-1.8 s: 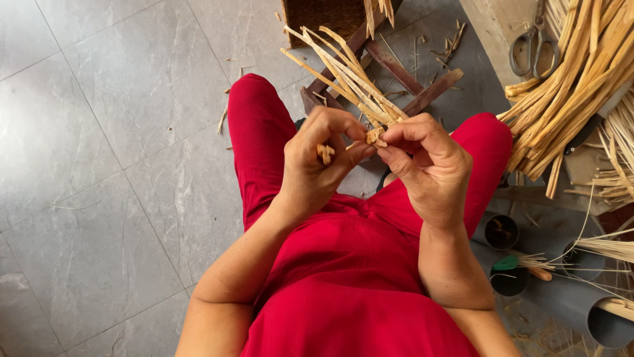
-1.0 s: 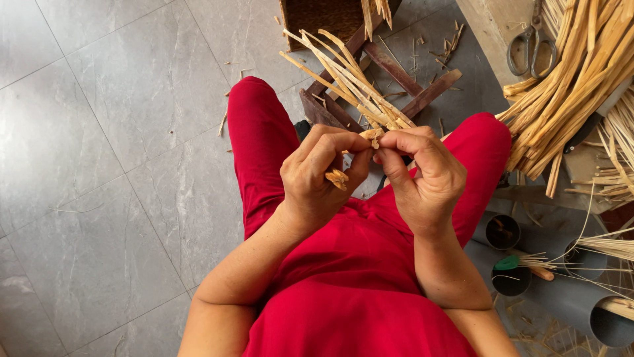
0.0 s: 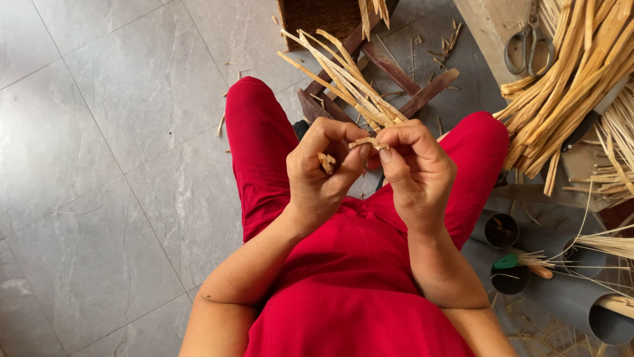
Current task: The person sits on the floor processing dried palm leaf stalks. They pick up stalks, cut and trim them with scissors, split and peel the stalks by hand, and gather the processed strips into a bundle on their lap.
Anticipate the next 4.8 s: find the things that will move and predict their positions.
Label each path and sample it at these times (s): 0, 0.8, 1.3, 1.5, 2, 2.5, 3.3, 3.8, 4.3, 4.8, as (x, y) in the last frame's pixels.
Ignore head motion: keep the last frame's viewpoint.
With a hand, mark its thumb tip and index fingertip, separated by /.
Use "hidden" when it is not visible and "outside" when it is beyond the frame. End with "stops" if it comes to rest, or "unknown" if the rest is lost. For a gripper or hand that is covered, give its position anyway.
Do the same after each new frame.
dried palm stalk: (369, 144) (367, 102) (373, 150) (379, 112) (383, 130) (458, 28) (358, 87) (349, 81) stops
dried palm stalk: (327, 163) (300, 166) (143, 160) (124, 152) (274, 135) (276, 137) (305, 137) (374, 144) (384, 142) (385, 146)
left hand: (365, 147)/(353, 139) (240, 105)/(244, 108) outside outside (368, 132)/(362, 111) (267, 91)/(263, 72) (297, 108)/(319, 90) (367, 152)/(364, 129) (380, 153)/(370, 142) (380, 155)/(373, 147)
right hand: (384, 145)/(381, 141) (490, 99)/(483, 93) outside unknown

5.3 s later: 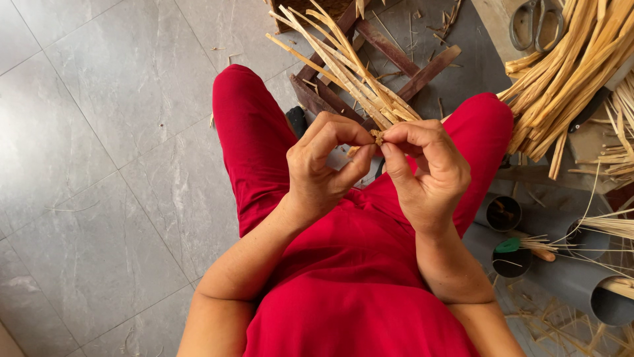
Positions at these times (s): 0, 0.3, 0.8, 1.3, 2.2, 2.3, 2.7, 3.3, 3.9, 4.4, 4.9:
dried palm stalk: (377, 138) (375, 142) (373, 147) (372, 131) (375, 92) (376, 95) (382, 136) (198, 138) (423, 102) (368, 45) (360, 58)
left hand: (370, 143)/(362, 140) (368, 144)/(361, 144) (366, 149)/(359, 149) (365, 135)/(358, 129) (210, 85)/(224, 80) (160, 83)/(183, 78) outside (107, 85)/(99, 72) (386, 133)/(383, 121) (310, 9)/outside (320, 101)/(324, 78)
right hand: (385, 141)/(393, 134) (383, 142)/(390, 138) (389, 143)/(387, 136) (383, 137)/(385, 125) (519, 101)/(509, 94) (558, 108)/(552, 99) outside (593, 146)/(597, 122) (503, 64)/(498, 65) (442, 85)/(444, 80) (394, 113)/(394, 110)

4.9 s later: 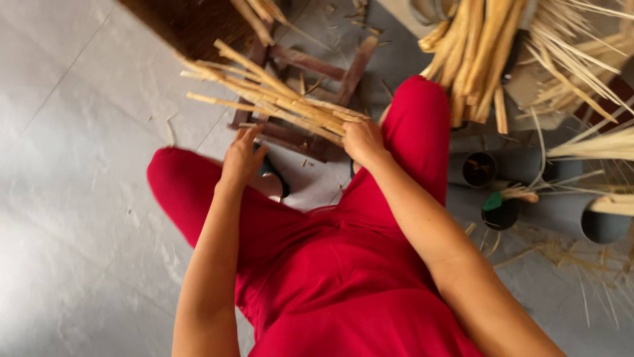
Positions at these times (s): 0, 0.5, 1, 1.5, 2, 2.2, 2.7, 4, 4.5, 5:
dried palm stalk: hidden hidden hidden hidden hidden (506, 12) (411, 62) hidden hidden hidden
bunch of dried palm stalks: hidden hidden hidden hidden hidden hidden hidden (510, 37) (491, 33) (458, 66)
left hand: (266, 147)/(261, 124) (279, 150)/(278, 136) (285, 153)/(283, 140) (287, 153)/(285, 140) (287, 153)/(285, 140) (287, 152)/(286, 139) (355, 148)/(359, 139) (337, 158)/(339, 150) (389, 107)/(393, 92) (439, 96)/(446, 80)
right hand: (342, 130)/(341, 126) (474, 56)/(495, 45) (462, 62)/(501, 44) (465, 53)/(501, 43) (478, 41)/(488, 39) (491, 31)/(487, 44) (386, 107)/(387, 103) (505, 16)/(495, 17) (458, 57)/(475, 29) (432, 127)/(444, 93)

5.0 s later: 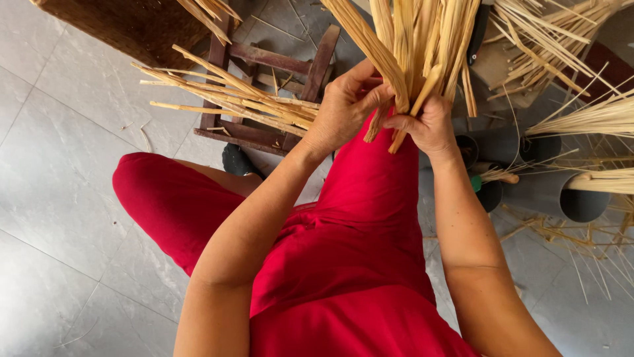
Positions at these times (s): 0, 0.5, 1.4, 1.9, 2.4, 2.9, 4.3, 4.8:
metal scissors: outside outside outside outside outside outside (395, 0) (411, 195)
bunch of dried palm stalks: (406, 55) (393, 62) (364, 67) (376, 68) (308, 59) (226, 70) (207, 158) (291, 181)
left hand: (388, 89)/(395, 70) (405, 121)/(403, 97) (400, 88)/(402, 59) (413, 96)/(420, 84) (331, 16)/(335, 25) outside (227, 151)/(250, 132) (324, 180)/(339, 158)
right hand: (387, 122)/(398, 84) (379, 118)/(385, 104) (395, 139)/(400, 116) (382, 141)/(397, 106) (314, 186)/(315, 185) (290, 212)/(295, 213) (401, 54)/(400, 6) (405, 215)/(400, 160)

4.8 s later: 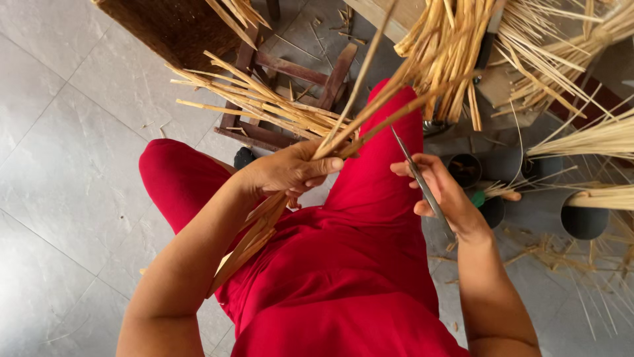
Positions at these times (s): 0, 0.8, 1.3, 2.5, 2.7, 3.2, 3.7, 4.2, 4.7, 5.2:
metal scissors: (421, 181) (448, 221) (451, 213) (469, 19) stops
bunch of dried palm stalks: (307, 164) (322, 207) (316, 212) (197, 165) (218, 106) (244, 219) (290, 229) (296, 226) stops
dried palm stalk: hidden hidden hidden hidden hidden hidden hidden (287, 183) (294, 180) (310, 169)
left hand: (340, 162)/(353, 148) (407, 203)/(398, 212) (413, 212)/(400, 220) (75, 47)/(137, 87) (1, 26)/(74, 60) (105, 228)/(117, 222) (153, 299)/(173, 298) (292, 188)/(287, 164) (287, 181)/(287, 169) (310, 188)/(289, 183)
right hand: (413, 208)/(409, 159) (432, 243)/(437, 211) (439, 241)/(443, 200) (320, 137)/(306, 59) (238, 211)/(214, 144) (357, 214)/(348, 182) (386, 204)/(385, 187) (322, 177)/(322, 157) (357, 155)/(361, 132) (321, 170)/(322, 158)

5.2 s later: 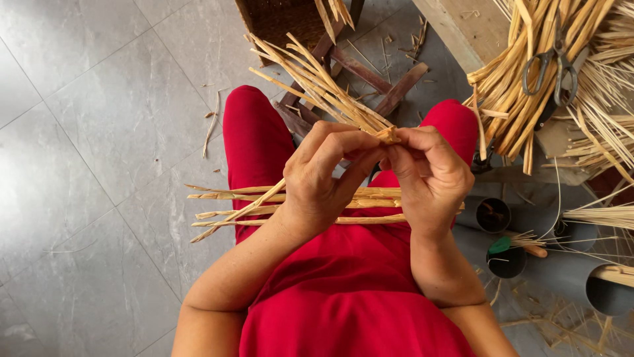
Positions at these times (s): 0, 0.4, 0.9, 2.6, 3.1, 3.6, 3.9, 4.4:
dried palm stalk: (384, 136) (376, 138) (372, 145) (304, 129) (375, 178) (157, 166) (340, 114) (356, 50)
left hand: (381, 150)/(369, 137) (367, 145)/(358, 141) (365, 152)/(350, 143) outside unknown
right hand: (389, 143)/(394, 133) (381, 141)/(387, 137) (381, 143)/(379, 141) unknown

